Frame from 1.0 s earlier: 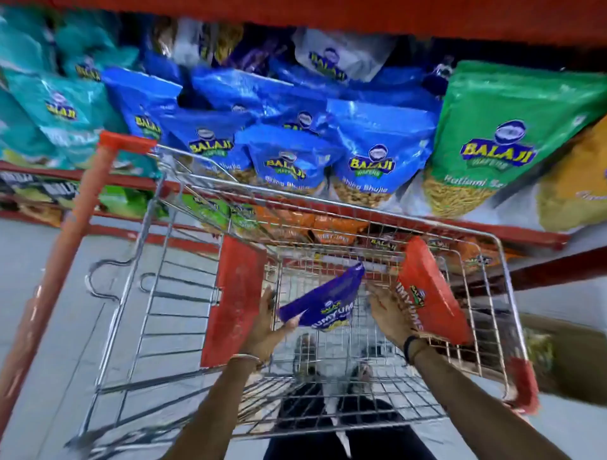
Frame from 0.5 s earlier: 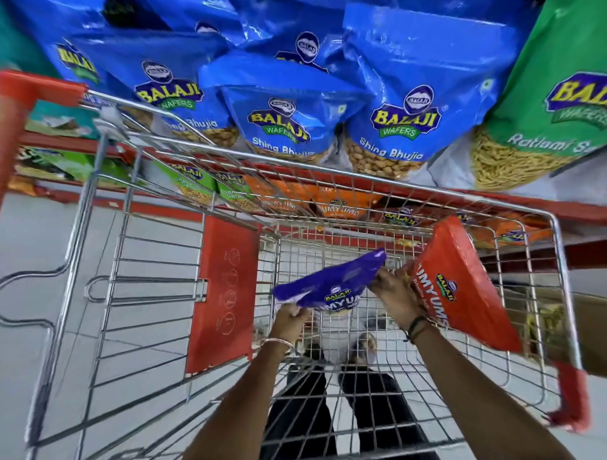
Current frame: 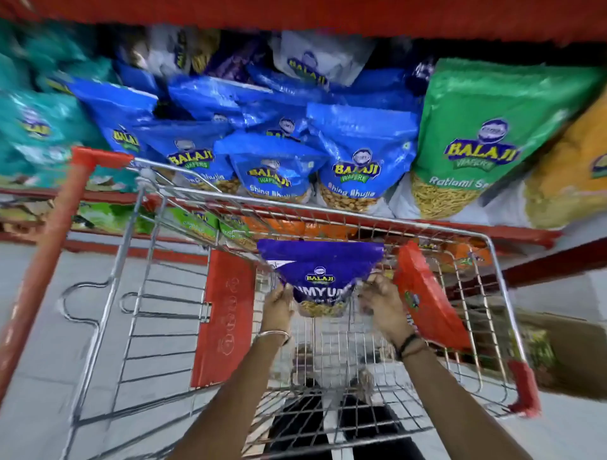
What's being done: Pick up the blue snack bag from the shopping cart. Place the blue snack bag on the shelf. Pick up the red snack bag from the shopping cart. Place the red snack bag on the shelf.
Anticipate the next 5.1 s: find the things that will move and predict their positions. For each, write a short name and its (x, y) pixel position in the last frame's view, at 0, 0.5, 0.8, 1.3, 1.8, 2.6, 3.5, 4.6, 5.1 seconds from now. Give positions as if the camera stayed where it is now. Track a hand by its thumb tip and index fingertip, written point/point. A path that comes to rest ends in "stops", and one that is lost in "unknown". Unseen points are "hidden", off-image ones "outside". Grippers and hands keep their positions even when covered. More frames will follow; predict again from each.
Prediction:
blue-purple Numyums snack bag: (321, 276) (382, 142) hidden outside outside outside outside stops
red Numyums snack bag: (427, 300) (427, 300) (427, 300) (427, 300) (427, 300) (427, 300) (427, 300) (422, 279) outside
left hand: (285, 292)/(297, 289) (306, 153)/(320, 161) outside outside outside outside (404, 281)/(400, 251) (380, 272)/(393, 266) (554, 45)/(583, 49)
right hand: (361, 292)/(359, 287) (462, 170)/(487, 175) unknown

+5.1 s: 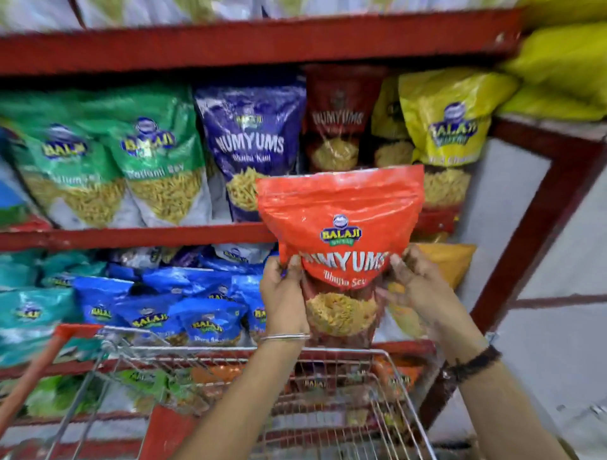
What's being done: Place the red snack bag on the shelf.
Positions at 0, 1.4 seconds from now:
red Numyums snack bag: (340, 250) (346, 142)
left hand: (297, 256)/(299, 259) (305, 152)/(304, 163)
right hand: (391, 253)/(392, 259) (394, 154)/(382, 162)

